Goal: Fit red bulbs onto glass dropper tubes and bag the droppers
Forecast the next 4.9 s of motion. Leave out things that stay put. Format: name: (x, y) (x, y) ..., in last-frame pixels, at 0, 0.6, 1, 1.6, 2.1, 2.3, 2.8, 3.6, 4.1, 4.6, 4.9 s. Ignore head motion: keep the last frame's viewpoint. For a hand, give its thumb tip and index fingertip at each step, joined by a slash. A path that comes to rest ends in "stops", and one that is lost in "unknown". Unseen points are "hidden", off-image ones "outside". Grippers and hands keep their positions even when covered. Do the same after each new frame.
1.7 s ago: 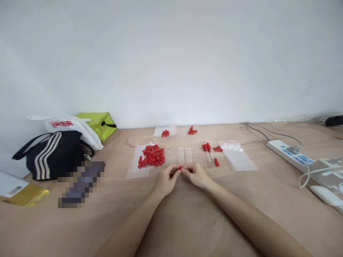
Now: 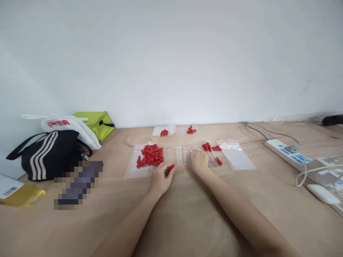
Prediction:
red rubber bulb: (170, 168) (174, 170) (175, 171) (180, 177) (179, 178) (179, 178) (176, 181) (208, 145) stops
red rubber bulb: (219, 161) (219, 161) (219, 161) (219, 161) (219, 161) (219, 161) (219, 161) (220, 162) (220, 162) (202, 158) (194, 168)
glass dropper tube: (190, 156) (187, 167) (184, 171) (187, 175) (186, 177) (186, 178) (184, 181) (213, 155) stops
left hand: (173, 169)/(175, 168) (176, 170)/(179, 168) (177, 171)/(181, 170) (180, 177)/(183, 179) (181, 180)/(183, 181) (182, 179)/(183, 181) (179, 183)/(181, 185) (176, 177)/(178, 173) (175, 177)/(178, 174) (175, 157)/(174, 158) (178, 156)/(176, 157)
right hand: (195, 156)/(194, 156) (194, 172)/(187, 170) (190, 175)/(184, 174) (191, 175)/(188, 177) (189, 176)/(187, 181) (188, 176)/(186, 181) (186, 181)/(182, 183) (211, 152)/(213, 153) (219, 160)/(220, 162) (205, 159)/(203, 160) (195, 170)/(193, 170)

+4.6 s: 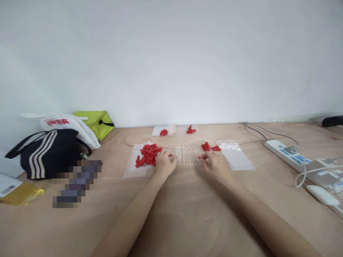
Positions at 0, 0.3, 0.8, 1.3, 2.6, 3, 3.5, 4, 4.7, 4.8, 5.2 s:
red rubber bulb: (201, 158) (193, 168) (193, 167) (190, 170) (188, 176) (190, 164) (212, 141) (212, 147) stops
red rubber bulb: (217, 149) (217, 149) (217, 149) (217, 149) (217, 149) (217, 149) (219, 148) (221, 148) (217, 147) (209, 151) (198, 166)
glass dropper tube: hidden (175, 155) (175, 156) (180, 170) (182, 176) (181, 169) (215, 153) (217, 158) stops
left hand: (175, 157)/(173, 158) (177, 155)/(175, 157) (175, 157)/(176, 158) (174, 173)/(179, 171) (173, 178)/(183, 175) (179, 174)/(182, 168) (172, 170)/(171, 168) (172, 173)/(173, 173) (181, 157)/(178, 157) (183, 155)/(179, 155) (181, 155)/(179, 158)
right hand: (204, 159)/(202, 159) (194, 170)/(192, 170) (193, 169)/(192, 169) (190, 174)/(184, 171) (186, 179)/(184, 179) (187, 169)/(187, 162) (209, 146)/(210, 145) (220, 149)/(219, 149) (216, 148)/(215, 148) (210, 155)/(208, 153) (200, 168)/(196, 162)

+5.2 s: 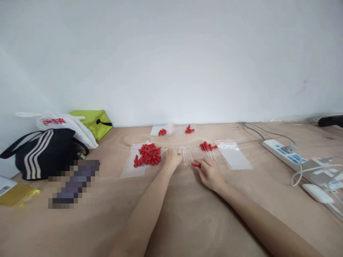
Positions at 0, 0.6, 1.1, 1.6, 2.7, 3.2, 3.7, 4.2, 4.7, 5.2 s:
red rubber bulb: (196, 166) (188, 171) (189, 174) (188, 176) (187, 176) (213, 143) (215, 145) (215, 146) stops
red rubber bulb: (215, 146) (215, 146) (215, 146) (215, 146) (215, 146) (215, 147) (215, 147) (216, 147) (204, 157) (194, 170)
glass dropper tube: (180, 154) (178, 172) (179, 174) (180, 176) (179, 177) (208, 156) (218, 156) stops
glass dropper tube: hidden hidden hidden hidden hidden hidden hidden hidden (178, 156) (173, 168)
left hand: (179, 154)/(177, 158) (172, 174)/(173, 176) (173, 176)/(177, 174) (173, 177)/(179, 177) (176, 178)/(180, 178) (177, 179)/(180, 174) (178, 179)/(180, 179) (174, 168)/(174, 170) (178, 154)/(176, 155) (172, 169)/(171, 170)
right hand: (198, 168)/(194, 162) (190, 174)/(187, 173) (187, 176)/(183, 175) (188, 177)/(184, 179) (185, 178)/(183, 178) (209, 145)/(214, 137) (211, 146)/(211, 144) (217, 149)/(216, 148) (204, 159)/(201, 154) (194, 172)/(190, 171)

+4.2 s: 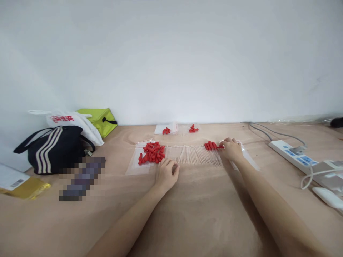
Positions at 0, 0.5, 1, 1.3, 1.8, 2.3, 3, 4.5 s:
red rubber bulb: (220, 147) (208, 157) (198, 169) (196, 173) (194, 172) (193, 175) (192, 176) (212, 144)
glass dropper tube: hidden (182, 154) (177, 167) (181, 174) (183, 172) (184, 174) (184, 176) (206, 159)
left hand: (178, 167)/(178, 168) (182, 152)/(179, 153) (176, 167)/(175, 168) (177, 175)/(176, 173) (181, 173)/(179, 174) (183, 175)/(183, 179) (184, 175)/(184, 180) (187, 178)/(186, 176)
right hand: (221, 148)/(221, 148) (209, 158)/(206, 153) (198, 171)/(194, 170) (195, 173)/(191, 172) (192, 174)/(189, 175) (192, 176)/(188, 177) (189, 178)/(188, 178) (209, 149)/(211, 145)

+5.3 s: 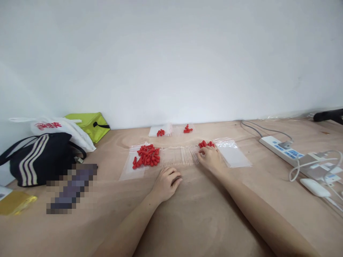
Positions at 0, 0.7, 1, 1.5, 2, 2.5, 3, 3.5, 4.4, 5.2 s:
red rubber bulb: hidden (155, 159) (156, 158) (177, 178) (177, 177) (176, 175) (177, 179) (176, 182) (195, 147) (199, 146)
glass dropper tube: hidden hidden (198, 156) (194, 168) (187, 172) (184, 174) (185, 178) (185, 181) (201, 156) (203, 155)
left hand: (180, 179)/(182, 178) (159, 157)/(155, 158) (158, 155)/(156, 158) (173, 179)/(174, 180) (179, 178)/(178, 180) (176, 176)/(177, 177) (179, 180)/(182, 183) (180, 182)/(181, 184) (172, 176)/(171, 163) (174, 177)/(176, 174)
right hand: (199, 152)/(200, 153) (200, 153)/(201, 153) (199, 154)/(199, 155) (198, 171)/(192, 167) (192, 174)/(189, 175) (191, 176)/(187, 177) (190, 177)/(186, 177) (189, 179)/(188, 184) (203, 158)/(201, 159) (202, 152)/(204, 153)

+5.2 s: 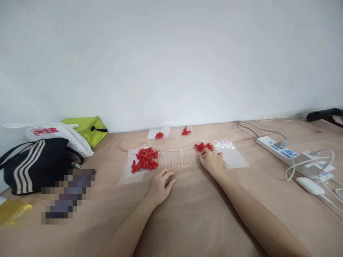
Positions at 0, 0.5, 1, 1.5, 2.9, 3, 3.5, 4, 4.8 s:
red rubber bulb: hidden (154, 166) (151, 163) (175, 181) (175, 184) (175, 184) (176, 186) (176, 186) (197, 148)
glass dropper tube: hidden hidden (199, 161) (193, 167) (184, 184) (184, 183) (184, 185) (184, 186) (202, 158)
left hand: (173, 180)/(175, 176) (159, 166)/(157, 164) (158, 162)/(158, 163) (171, 184)/(176, 185) (178, 184)/(180, 187) (178, 184)/(180, 187) (180, 187)/(181, 188) (182, 188)/(180, 189) (176, 184)/(177, 181)
right hand: (201, 154)/(203, 155) (200, 155)/(201, 159) (201, 166)/(202, 169) (200, 171)/(192, 168) (189, 182)/(185, 184) (190, 182)/(186, 185) (188, 184)/(186, 189) (187, 187)/(188, 189) (200, 152)/(203, 155)

